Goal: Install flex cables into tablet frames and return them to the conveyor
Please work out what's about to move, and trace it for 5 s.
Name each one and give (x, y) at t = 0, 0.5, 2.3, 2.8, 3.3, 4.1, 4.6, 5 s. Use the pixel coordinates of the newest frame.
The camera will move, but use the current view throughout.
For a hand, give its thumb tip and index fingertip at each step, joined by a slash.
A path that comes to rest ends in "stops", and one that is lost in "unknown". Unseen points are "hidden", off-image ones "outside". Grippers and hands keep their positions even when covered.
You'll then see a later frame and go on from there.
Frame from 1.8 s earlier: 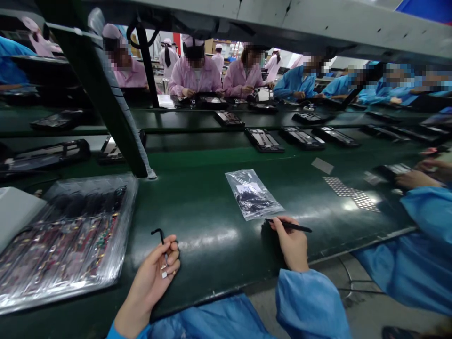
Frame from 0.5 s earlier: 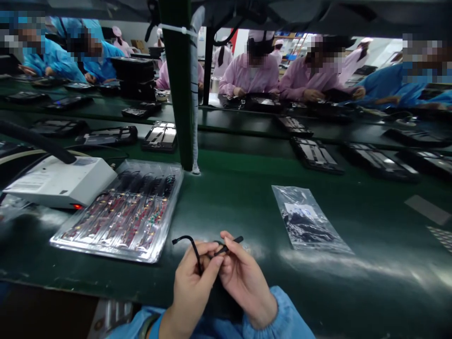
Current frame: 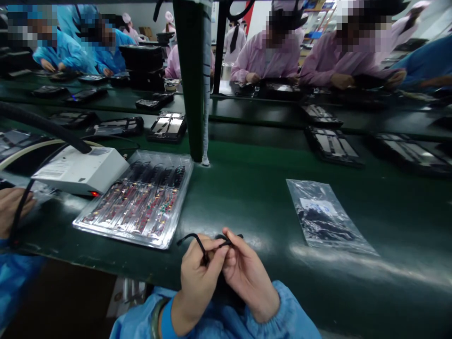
black tweezers: (230, 241) (227, 242) hidden hidden (380, 253) (272, 225) (264, 247) (248, 264)
black hooked flex cable: (200, 244) (199, 249) hidden hidden hidden (190, 224) (242, 235) (232, 245)
open black tablet frame: (333, 145) (333, 145) (318, 134) (290, 159) (272, 197) (239, 265) (248, 262) (248, 262)
left hand: (221, 248)/(222, 244) (219, 250)/(220, 246) (297, 135)/(292, 139) (255, 158)/(244, 169) unknown

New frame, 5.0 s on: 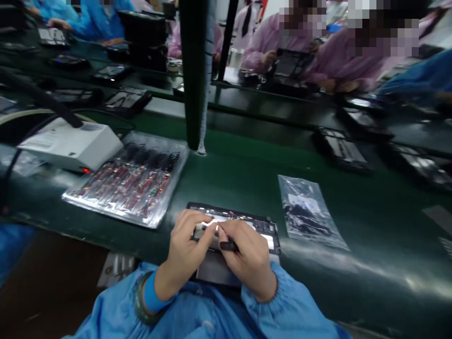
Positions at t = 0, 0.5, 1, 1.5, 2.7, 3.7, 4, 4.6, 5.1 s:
black tweezers: (228, 246) (240, 241) (293, 226) (236, 235) (246, 244) (248, 246) (248, 247) (250, 246) (296, 264)
black hooked flex cable: (216, 229) (229, 225) (269, 214) (234, 215) (243, 218) (243, 218) (243, 218) (244, 218) (241, 219)
left hand: (210, 223)/(212, 225) (200, 224)/(203, 229) (154, 196)/(159, 196) (222, 225)/(223, 225) (221, 226)/(234, 222) (221, 226)/(234, 222) (220, 226)/(235, 222) (222, 226)/(235, 222) (227, 215)/(220, 213)
right hand: (223, 233)/(216, 232) (230, 230)/(228, 238) (271, 219)/(270, 216) (244, 227)/(236, 220) (257, 236)/(248, 228) (255, 235)/(248, 227) (255, 235)/(247, 227) (260, 237)/(253, 227) (286, 253)/(279, 250)

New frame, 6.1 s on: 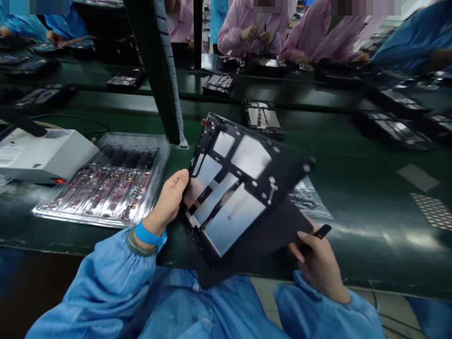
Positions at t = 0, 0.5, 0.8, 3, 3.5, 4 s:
black tweezers: (316, 236) (290, 228) (289, 225) hidden hidden hidden
open black tablet frame: (237, 186) (184, 207) (184, 203) (187, 125) (110, 118) (110, 118)
black foam pad: (258, 240) (241, 234) (241, 232) hidden hidden hidden
left hand: (191, 170)/(191, 185) (223, 220)/(211, 231) (218, 220)/(213, 232) (174, 217)/(178, 207) (88, 198)/(79, 200) (85, 198)/(84, 200)
right hand: (293, 230)/(288, 228) (268, 219)/(268, 229) (266, 216)/(265, 222) (198, 122)/(199, 126) unknown

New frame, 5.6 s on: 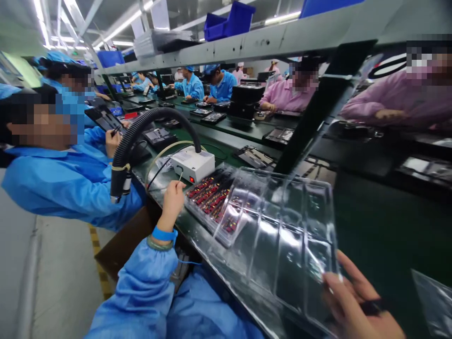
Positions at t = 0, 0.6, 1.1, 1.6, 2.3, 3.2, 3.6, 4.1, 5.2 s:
black tweezers: (371, 307) outside outside outside (317, 282) (308, 273) (308, 278) (306, 276) (271, 245)
empty clear plastic tray: (275, 240) (303, 279) (326, 291) (321, 304) (255, 275) hidden hidden hidden hidden
stack of clear trays filled with flex cables: (222, 201) (231, 204) (238, 207) (240, 209) (252, 243) (250, 227) (248, 225) (251, 226) (224, 198)
right hand: (325, 269)/(336, 255) (354, 307)/(361, 296) (386, 334)/(386, 320) (375, 336)/(378, 324) (307, 263)/(288, 255) (299, 257)/(281, 248) (299, 260)/(288, 250) (300, 260)/(286, 253) (261, 227)/(253, 224)

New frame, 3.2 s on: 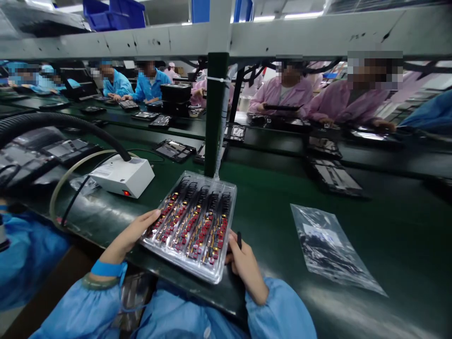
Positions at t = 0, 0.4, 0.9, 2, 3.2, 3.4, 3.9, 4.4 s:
black tweezers: (239, 240) (240, 244) (238, 243) (210, 231) (221, 252) (180, 257) (229, 257) (282, 257)
stack of clear trays filled with flex cables: (192, 223) (192, 221) (195, 221) (165, 200) stops
black hooked flex cable: hidden hidden hidden hidden (190, 237) (177, 234) (182, 244) (187, 255)
left hand: (162, 213)/(165, 215) (154, 211)/(151, 214) (161, 214)/(160, 215) (128, 203)/(127, 202) (180, 245)/(181, 241) (169, 247)/(171, 245) unknown
right hand: (228, 231)/(221, 229) (230, 234)/(226, 228) (230, 233)/(225, 231) (197, 220)/(195, 219) (200, 239)/(196, 237) (173, 250)/(174, 250) unknown

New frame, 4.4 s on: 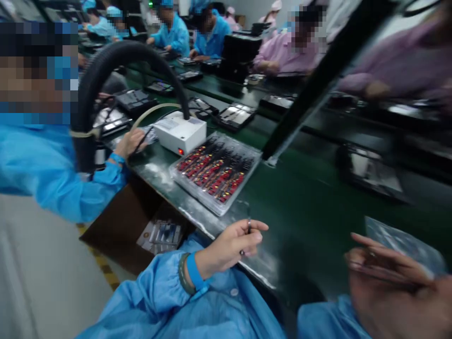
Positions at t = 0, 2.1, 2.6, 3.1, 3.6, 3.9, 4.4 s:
black tweezers: (381, 273) outside (403, 274) (353, 257) (352, 256) (372, 256) (382, 259)
black hooked flex cable: (248, 226) (281, 191) (325, 245) (307, 246) (300, 242) (292, 235) (298, 239)
open black tablet frame: (374, 174) (374, 174) (374, 174) (374, 174) (374, 174) (355, 260) (351, 259)
left hand: (266, 238)/(268, 230) (310, 219)/(285, 204) (360, 280)/(342, 270) (339, 273)/(326, 268) (324, 264)/(318, 260) (316, 253)/(307, 250) (322, 256)/(315, 261)
right hand: (439, 272)/(374, 261) outside (388, 262)/(371, 266) (351, 247)/(338, 255) (355, 246)/(341, 255) (349, 237)/(347, 244) (371, 244)/(355, 247)

